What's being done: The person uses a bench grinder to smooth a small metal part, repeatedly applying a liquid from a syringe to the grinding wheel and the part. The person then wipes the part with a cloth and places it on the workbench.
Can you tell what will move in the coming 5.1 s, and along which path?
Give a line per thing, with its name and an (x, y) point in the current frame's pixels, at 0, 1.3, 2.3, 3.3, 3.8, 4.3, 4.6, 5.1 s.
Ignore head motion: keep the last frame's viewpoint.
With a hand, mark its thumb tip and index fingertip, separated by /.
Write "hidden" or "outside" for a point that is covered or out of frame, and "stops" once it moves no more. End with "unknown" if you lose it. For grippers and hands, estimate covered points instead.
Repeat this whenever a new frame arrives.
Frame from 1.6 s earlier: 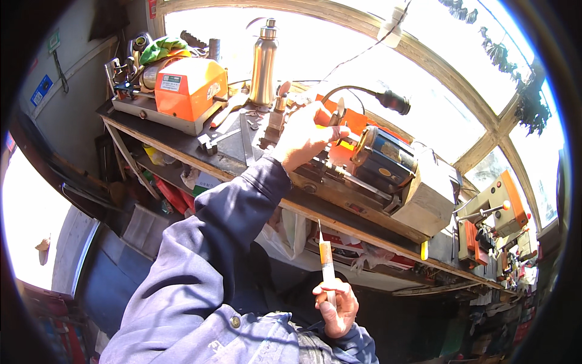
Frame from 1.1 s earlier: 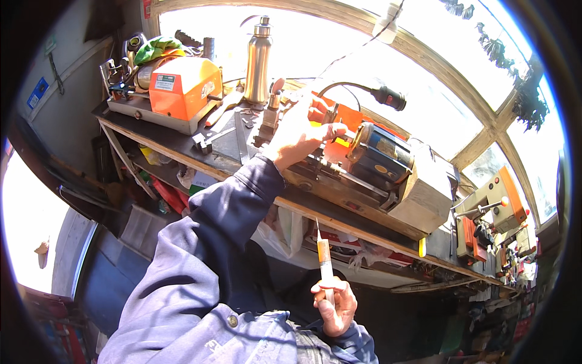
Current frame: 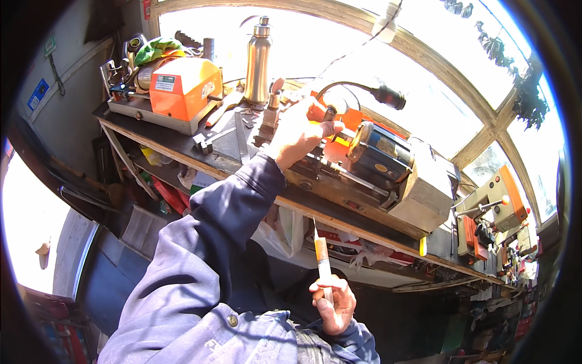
syringe with amber liquid: (324, 262) (325, 263) (322, 265) (329, 271) stops
metal wing knob: (329, 115) (332, 105) (328, 103) (321, 97) (317, 93) (318, 94) (313, 95) (321, 99)
left hand: (338, 125)/(327, 116) (333, 119)/(327, 109) (322, 113)/(328, 113) (322, 108)/(325, 104) (326, 109)/(319, 93) (321, 109)/(317, 102) (324, 107)/(315, 97) (324, 111)/(327, 104)

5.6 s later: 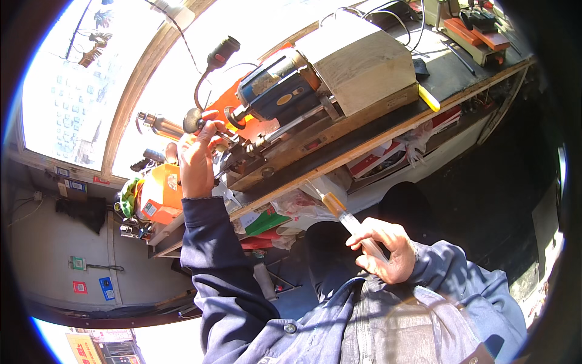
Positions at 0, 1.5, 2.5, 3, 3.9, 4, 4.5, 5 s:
syringe with amber liquid: (346, 218) (352, 215) (329, 225) (315, 212) (324, 212) (324, 211) (334, 211) (348, 203)
metal wing knob: (195, 122) (193, 119) (217, 205) (226, 193) (227, 197) (224, 196) (226, 201) (226, 201)
left hand: (207, 125)/(214, 117) (205, 121)/(206, 112) (223, 194)/(213, 195) (226, 188)/(217, 185) (236, 196)/(221, 189) (230, 197)/(217, 192) (229, 222)/(226, 218) (209, 225)/(201, 220)
right hand: (361, 260)/(355, 243) (370, 254)/(360, 238) (347, 265)/(340, 244) (334, 255)/(323, 237) (340, 258)/(332, 240) (340, 258)/(333, 238) (352, 259)/(343, 239) (361, 248)/(354, 234)

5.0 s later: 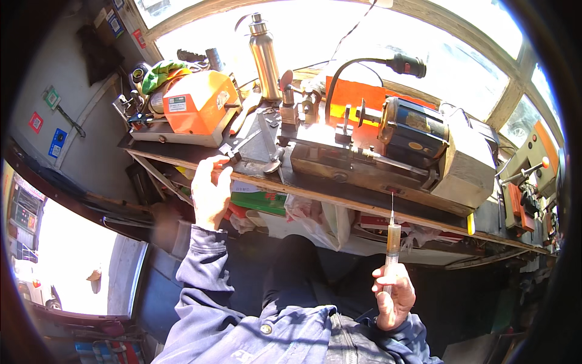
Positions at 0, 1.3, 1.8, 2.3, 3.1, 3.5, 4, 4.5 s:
syringe with amber liquid: (392, 253) (387, 252) (384, 253) (392, 254) (380, 268) (392, 266) stops
small metal clamp block with holes: (234, 157) (226, 159) (224, 159) (243, 186) (356, 273) (362, 275) stops
left hand: (228, 171)/(224, 159) (226, 166)/(222, 155) (224, 165)/(221, 159) (239, 192)/(237, 185) (349, 280)/(349, 270) (291, 214)/(293, 209) (241, 158)/(244, 153) (242, 159)/(244, 156)
right hand: (379, 293)/(379, 279) (375, 290)/(375, 280) (376, 289)/(373, 281) (376, 283)/(393, 256) (354, 287)/(359, 269) (364, 286)/(366, 269) stops

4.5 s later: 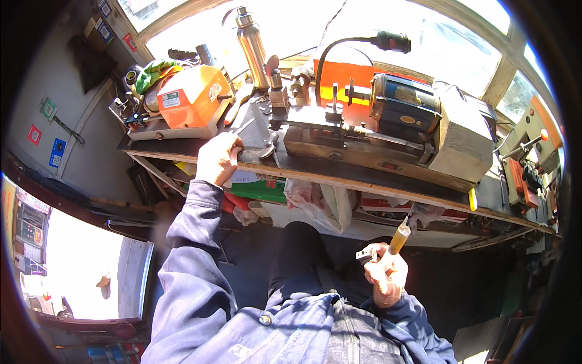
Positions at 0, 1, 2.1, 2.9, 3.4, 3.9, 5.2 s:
syringe with amber liquid: (394, 248) (390, 246) (382, 247) (382, 249) (387, 247) (385, 246) (391, 245)
left hand: (237, 148)/(240, 145) (348, 249)/(352, 243) (349, 252)/(354, 249) (346, 245)/(354, 245) (234, 157)/(234, 157) (243, 151)/(237, 152) (350, 254)/(354, 246)
right hand: (369, 267)/(371, 252) (367, 266)/(362, 250) (359, 266)/(359, 253) (360, 268)/(358, 255) (368, 265)/(364, 252) stops

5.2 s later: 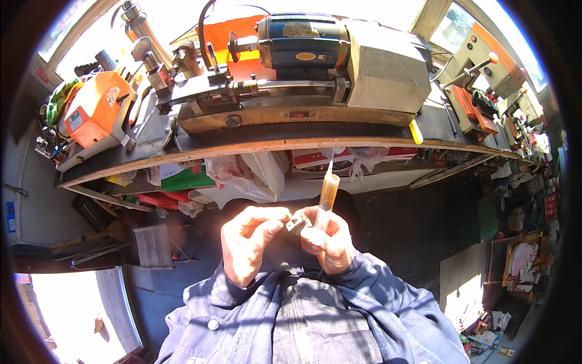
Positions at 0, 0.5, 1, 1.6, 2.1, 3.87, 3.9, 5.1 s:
syringe with amber liquid: (326, 203) (324, 204) (325, 203) (324, 205) (325, 205) (328, 218) stops
small metal clamp block with holes: (296, 223) (297, 222) (297, 222) (295, 223) (297, 223) (299, 239) stops
left hand: (279, 225)/(281, 215) (282, 226)/(283, 217) (282, 225)/(281, 218) (274, 217)/(281, 211) (268, 216)/(270, 208) (311, 282)/(306, 270) stops
right hand: (308, 229)/(298, 217) (308, 231)/(297, 213) (305, 229)/(297, 212) (304, 232)/(296, 215) (309, 234)/(298, 216) (311, 250)/(301, 229) (311, 250)/(302, 229) (306, 247)/(296, 232)

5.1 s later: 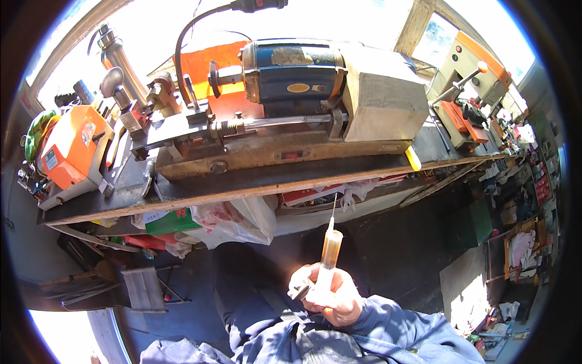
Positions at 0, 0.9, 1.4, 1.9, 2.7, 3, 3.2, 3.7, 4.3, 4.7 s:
syringe with amber liquid: (328, 261) (327, 262) (327, 262) (323, 253) (323, 256) (322, 254) (320, 253) (325, 249) stops
small metal clamp block with holes: (299, 290) (299, 291) (298, 292) (295, 281) (294, 283) (294, 279) (285, 274) (175, 72) (180, 75) (176, 78)
left hand: (324, 339)/(317, 322) (326, 343)/(321, 321) (334, 349)/(327, 324) outside (297, 296)/(284, 280) (295, 293)/(285, 282) (283, 285)/(275, 276) (160, 74)/(162, 72) (170, 75)/(174, 71) (164, 78)/(168, 74)
right hand: (312, 297)/(299, 282) (311, 297)/(301, 280) (310, 297)/(302, 284) (308, 291)/(294, 270) (315, 292)/(293, 269) (305, 287)/(292, 267) (306, 286)/(294, 265) (313, 284)/(299, 261) (321, 279)/(304, 260) (316, 277)/(299, 259)

